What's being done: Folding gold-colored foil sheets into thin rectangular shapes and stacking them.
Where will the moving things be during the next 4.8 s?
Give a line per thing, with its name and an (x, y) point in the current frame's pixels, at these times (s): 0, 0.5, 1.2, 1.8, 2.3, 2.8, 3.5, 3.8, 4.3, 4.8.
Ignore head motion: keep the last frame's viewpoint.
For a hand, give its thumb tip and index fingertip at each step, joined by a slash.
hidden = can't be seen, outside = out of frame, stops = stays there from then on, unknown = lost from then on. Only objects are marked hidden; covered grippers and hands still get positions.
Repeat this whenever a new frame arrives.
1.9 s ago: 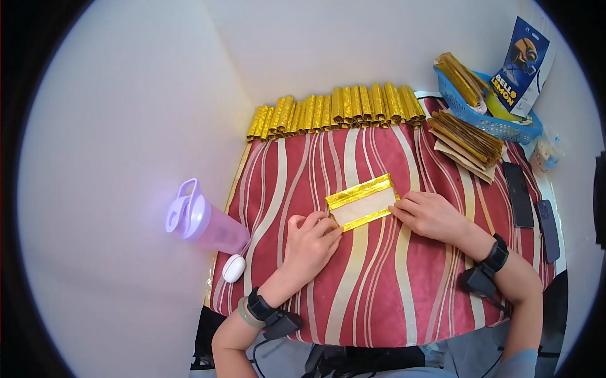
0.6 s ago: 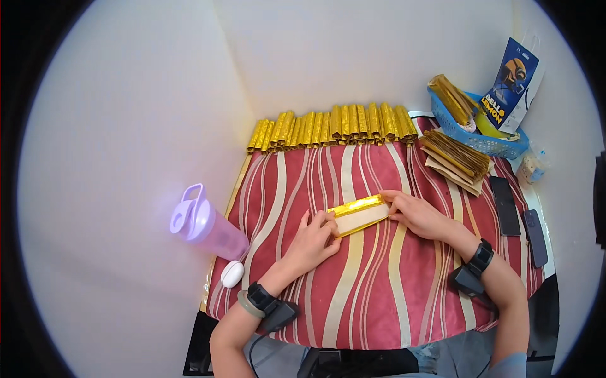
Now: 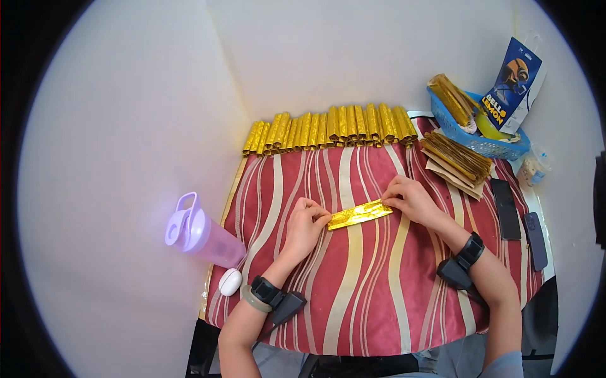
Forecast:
left hand: (328, 217)/(327, 215) (327, 217)/(326, 212) (328, 217)/(330, 210) (329, 234)/(335, 224) (342, 234)/(347, 226) (340, 229)/(356, 225) (338, 231)/(365, 226) (336, 233)/(364, 227) (330, 235)/(362, 227) (320, 243)/(353, 231)
right hand: (386, 202)/(385, 199) (384, 203)/(386, 198) (388, 202)/(387, 198) (398, 211)/(393, 206) (402, 214)/(395, 211) (400, 215)/(395, 212) (398, 217)/(392, 213) (378, 242)/(367, 211) (378, 248)/(366, 213) (378, 246)/(370, 205)

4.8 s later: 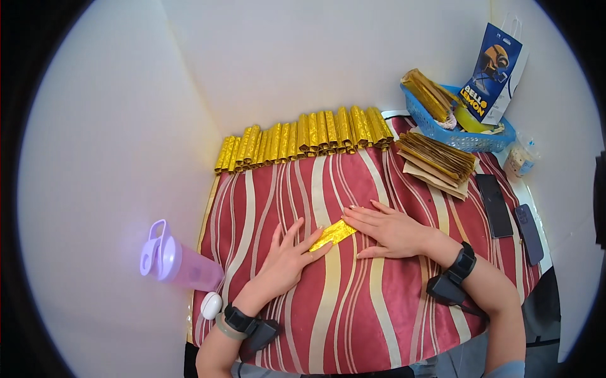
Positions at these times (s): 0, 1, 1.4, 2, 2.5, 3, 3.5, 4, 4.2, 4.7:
left hand: (299, 259)/(331, 245) (304, 275)/(321, 255) (304, 276)/(325, 253) (304, 279)/(324, 258) (312, 268)/(318, 256) (314, 265)/(320, 257) (321, 270)/(327, 250) (311, 267)/(329, 247) (317, 273)/(336, 250) (318, 269)/(323, 252)
right hand: (359, 258)/(347, 215) (319, 299)/(312, 239) (359, 267)/(348, 213) (363, 269)/(346, 218) (368, 273)/(345, 225) (369, 276)/(343, 235) unknown

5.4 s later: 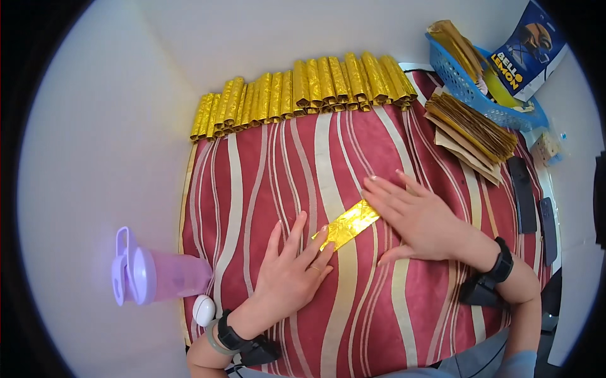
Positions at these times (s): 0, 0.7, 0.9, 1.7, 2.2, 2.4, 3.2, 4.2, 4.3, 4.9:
gold foil sheet: (351, 223) (356, 219) (352, 220) (352, 223) (352, 228) (355, 230) (357, 236) stops
left hand: (324, 269)/(328, 246) (323, 252)/(326, 238) (310, 237)/(313, 229) (323, 254)/(326, 250) (322, 258)/(317, 253) (322, 257)/(317, 255) (320, 263)/(315, 262) (330, 280)/(356, 251) (329, 280)/(354, 252) (304, 291)/(319, 265)
right hand: (374, 265)/(363, 196) (389, 236)/(378, 185) (400, 220)/(394, 204) (398, 230)/(393, 223) (394, 226)/(399, 216) (397, 228)/(403, 216) (399, 229)/(407, 215) (411, 247)/(381, 227) (412, 247)/(382, 226) (418, 244)/(403, 220)

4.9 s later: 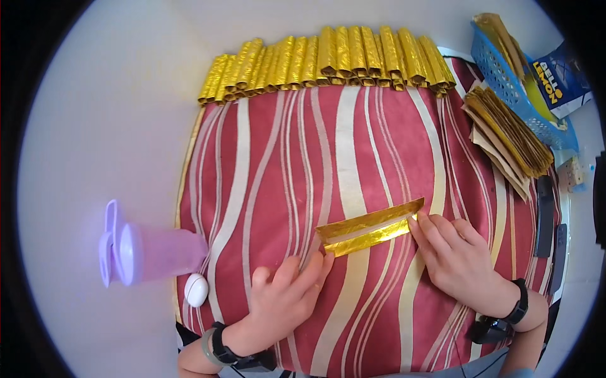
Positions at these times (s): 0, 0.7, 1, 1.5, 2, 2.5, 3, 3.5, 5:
gold foil sheet: (370, 229) (369, 234) (369, 236) (364, 238) (364, 241) (362, 238) stops
left hand: (305, 281)/(324, 255) (360, 225)/(385, 200) (354, 233)/(364, 221) (321, 243)/(324, 241) (322, 269)/(318, 263) (327, 275)/(321, 268) (321, 267)/(319, 264) (321, 264)/(316, 262) (328, 266)/(336, 254)
right hand: (433, 247)/(421, 219) (437, 211)/(417, 192) (425, 213)/(406, 198) (411, 231)/(410, 221) (412, 236)/(415, 220) (409, 228)/(414, 220) (407, 227)/(413, 219) (406, 223)/(412, 215) (411, 238)/(394, 221)

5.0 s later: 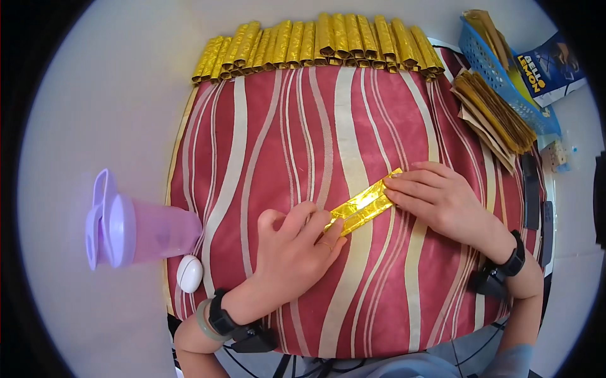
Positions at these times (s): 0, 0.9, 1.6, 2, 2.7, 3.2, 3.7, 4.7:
gold foil sheet: (364, 205) (364, 204) (366, 199) (371, 197) (374, 190) (369, 191) (358, 196) (350, 196)
left hand: (331, 240)/(339, 225) (322, 219)/(322, 206) (330, 230)/(335, 226) (336, 215)/(366, 203) (320, 213)/(369, 198) (314, 214)/(363, 198) (294, 236)/(334, 215) (289, 235)/(316, 223)
right hand: (411, 208)/(394, 191) (400, 188)/(398, 175) (412, 199)/(402, 188) (406, 203)/(389, 188) (399, 231)/(382, 172) (389, 238)/(373, 173) (388, 236)/(376, 172) (397, 220)/(394, 161)

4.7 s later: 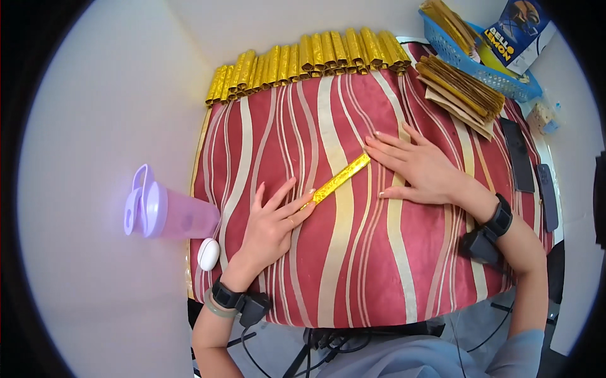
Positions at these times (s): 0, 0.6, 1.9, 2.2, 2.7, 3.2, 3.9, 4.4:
gold foil sheet: (338, 180) (347, 174) (374, 185) (372, 195) (387, 214) (382, 211) (384, 215) (373, 225)
left hand: (292, 219)/(313, 207) (326, 194)/(327, 186) (367, 165)/(368, 128) (366, 166)/(367, 145) (366, 175)/(365, 164) (364, 174)/(366, 164) (367, 174)/(366, 172) (370, 175)/(366, 169)
right hand: (382, 196)/(371, 147) (374, 165)/(364, 156) (385, 141)/(380, 133) (384, 154)/(378, 144) (382, 165)/(380, 161) (384, 163)/(383, 160) unknown

